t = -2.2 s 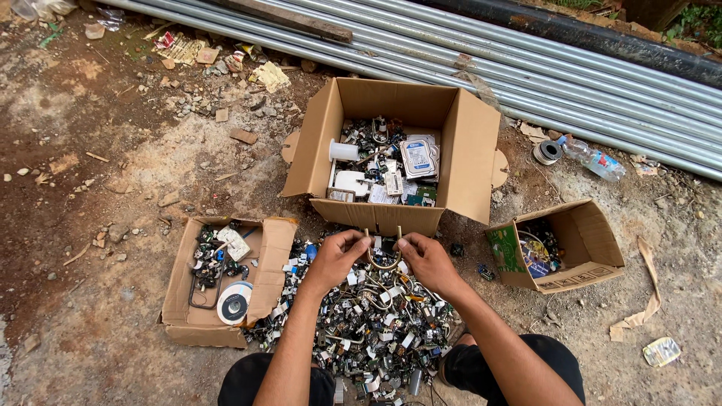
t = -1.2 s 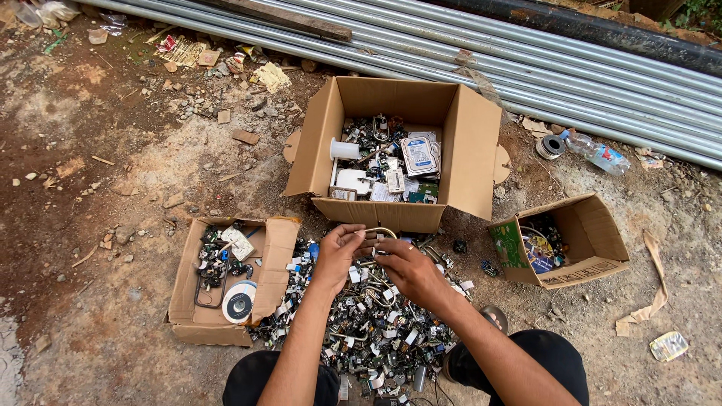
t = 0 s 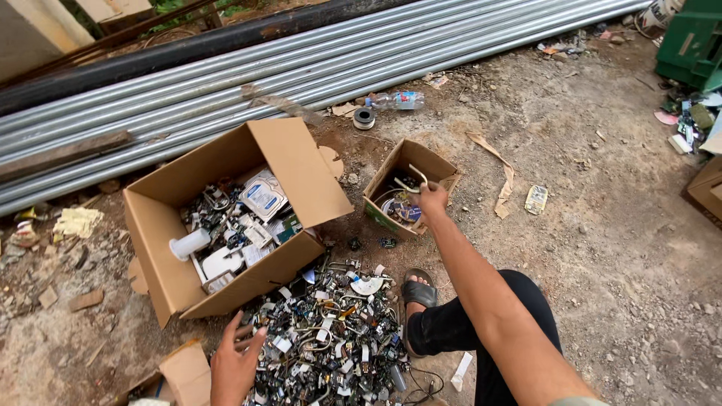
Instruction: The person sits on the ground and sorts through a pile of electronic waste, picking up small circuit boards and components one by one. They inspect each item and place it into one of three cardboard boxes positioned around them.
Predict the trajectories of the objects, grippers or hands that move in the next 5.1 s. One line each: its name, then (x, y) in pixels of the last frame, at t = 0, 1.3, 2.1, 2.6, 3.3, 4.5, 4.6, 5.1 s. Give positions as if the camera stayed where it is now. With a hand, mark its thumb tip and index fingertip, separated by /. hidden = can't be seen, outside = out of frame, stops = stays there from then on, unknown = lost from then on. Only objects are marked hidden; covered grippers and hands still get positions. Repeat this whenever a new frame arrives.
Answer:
curved grey-beige cable: hidden hidden (233, 329) (216, 292) (216, 282) stops
left hand: (263, 327)/(238, 312) (193, 353)/(177, 335) (224, 348)/(218, 329) (206, 330)/(213, 320) (218, 325)/(216, 311) (225, 319)/(222, 311) (207, 322)/(200, 320) (211, 324)/(213, 315)
right hand: (420, 186)/(424, 183) (326, 356)/(327, 343) (237, 315)/(236, 318) (239, 301)/(236, 301) (239, 281)/(230, 280) (237, 283)/(238, 289) (239, 278)/(237, 287) (242, 274)/(236, 276)

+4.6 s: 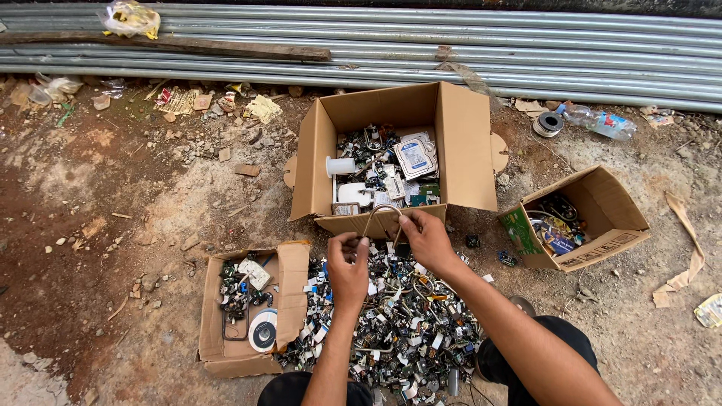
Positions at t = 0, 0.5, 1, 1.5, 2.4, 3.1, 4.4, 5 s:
curved grey-beige cable: (384, 206) (384, 210) (382, 213) (380, 205) (249, 280) hidden hidden hidden
left hand: (362, 239)/(354, 234) (363, 242)/(365, 236) (357, 240)/(365, 242) (366, 243)/(378, 257) (245, 282)/(248, 279) (200, 321)/(209, 325) (376, 363)/(353, 349) (388, 351)/(382, 346)
right hand: (400, 219)/(391, 225) (404, 217)/(395, 215) (392, 222)/(389, 231) (388, 228)/(391, 217) (371, 245)/(371, 236) (369, 252)/(364, 248) (448, 280)/(439, 269) (435, 287)/(427, 272)

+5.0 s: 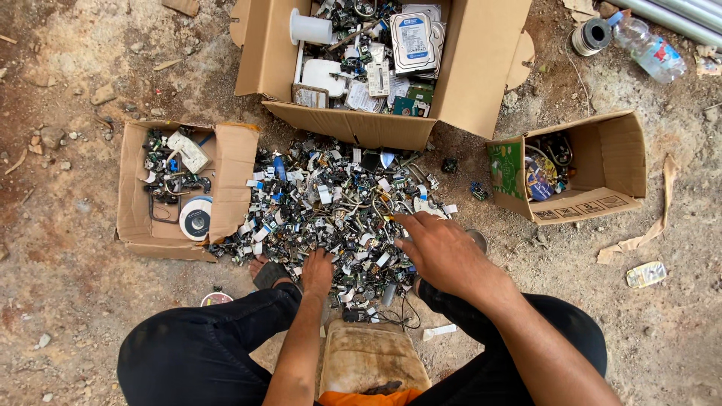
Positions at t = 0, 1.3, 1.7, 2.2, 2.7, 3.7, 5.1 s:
small circuit board with white connector and grey lead: hidden (325, 176) (332, 169) (329, 162) (346, 153) (324, 176) (385, 17)
left hand: (336, 263)/(331, 257) (312, 175)/(316, 176) (321, 177)/(335, 183) (316, 165)/(334, 173) (298, 153)/(313, 147) (302, 163)/(309, 157) (325, 182)/(325, 171)
right hand: (401, 243)/(396, 219) (341, 190)/(338, 175) (345, 174)/(350, 150) (349, 178)/(338, 164) (373, 153)/(376, 141) (330, 187)/(336, 178) (382, 18)/(390, 13)

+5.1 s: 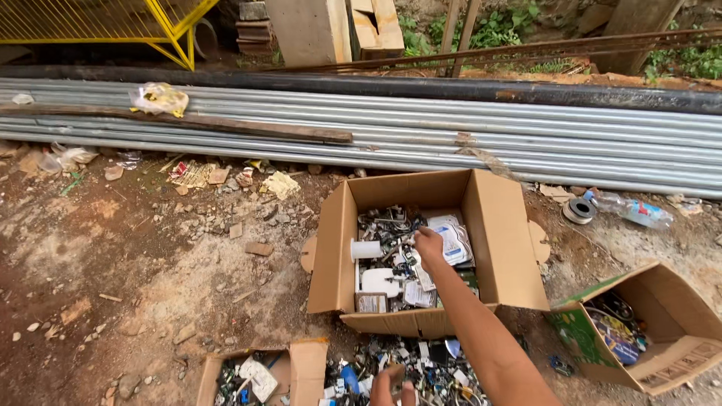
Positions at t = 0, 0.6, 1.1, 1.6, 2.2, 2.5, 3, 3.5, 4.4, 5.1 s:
small dark circuit board with orange ribbon: hidden hidden hidden hidden (446, 379) (454, 379) (451, 359) (450, 353) stops
left hand: (408, 378)/(402, 365) (354, 390)/(351, 365) outside/(300, 393) outside/(284, 392) (412, 404)/(407, 379) outside/(444, 355) (445, 376)/(436, 337) (459, 373)/(438, 336) (443, 363)/(421, 347) (437, 358)/(435, 342)
right hand: (416, 232)/(420, 227) outside outside outside (449, 397)/(444, 367) (469, 376)/(457, 348) (465, 355)/(451, 336) (459, 350)/(453, 332) (456, 351)/(456, 344) (456, 356)/(455, 341)

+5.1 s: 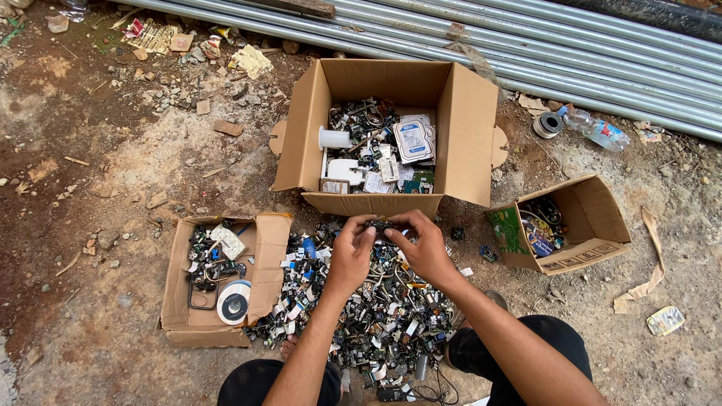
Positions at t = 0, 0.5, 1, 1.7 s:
small dark circuit board with orange ribbon: (380, 227) (381, 230) (383, 225) (445, 214)
right hand: (388, 232)/(391, 220) (391, 235)/(388, 227) (393, 228)/(391, 212) (453, 216)/(455, 210)

